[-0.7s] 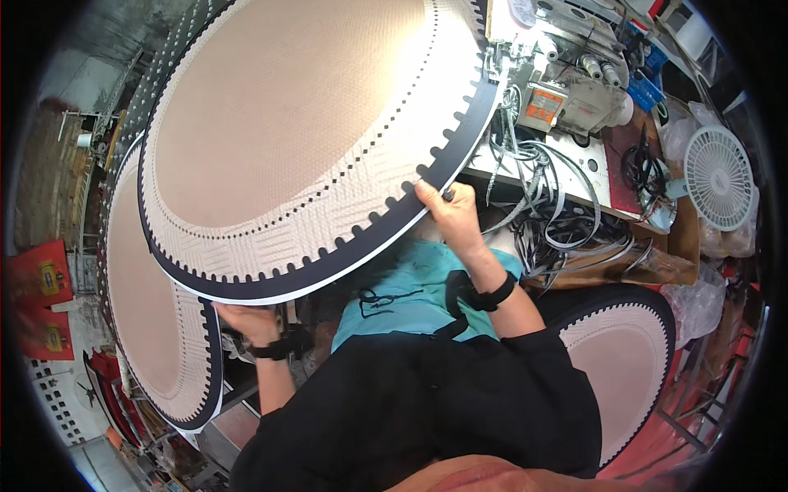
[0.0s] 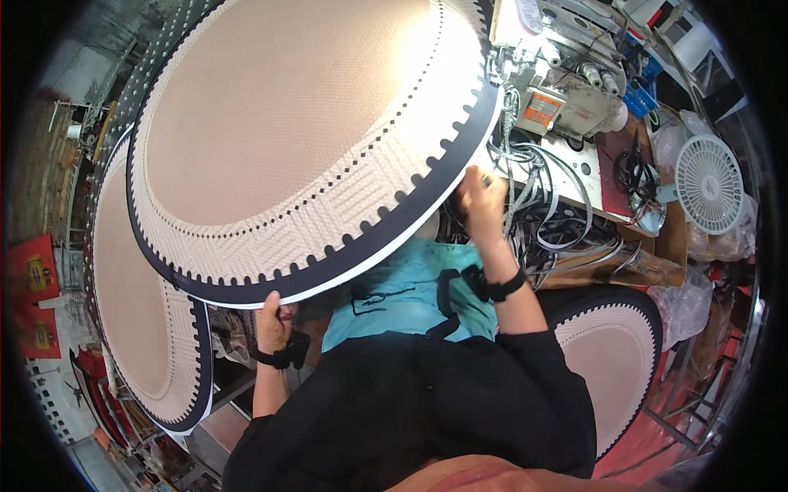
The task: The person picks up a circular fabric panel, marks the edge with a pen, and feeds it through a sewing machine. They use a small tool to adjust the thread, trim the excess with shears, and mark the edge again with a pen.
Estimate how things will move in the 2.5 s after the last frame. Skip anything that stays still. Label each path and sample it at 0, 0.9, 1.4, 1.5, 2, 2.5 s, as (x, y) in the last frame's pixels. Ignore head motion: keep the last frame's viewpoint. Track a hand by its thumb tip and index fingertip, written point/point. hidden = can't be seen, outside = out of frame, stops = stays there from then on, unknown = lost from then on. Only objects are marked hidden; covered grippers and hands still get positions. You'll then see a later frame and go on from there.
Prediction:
small dark metal hand tool: (485, 182) (439, 212) (496, 147) (505, 143) (414, 255) (410, 238)
left hand: (274, 292)/(277, 302) (208, 291)/(223, 266) (236, 282)/(241, 288) (248, 283)/(250, 283) (314, 274)/(322, 282) (367, 244)/(379, 266)
right hand: (464, 168)/(465, 190) (413, 200)/(420, 226) (470, 135)/(475, 152) (484, 125)/(486, 148) (382, 265)/(391, 262) (384, 226)/(391, 251)

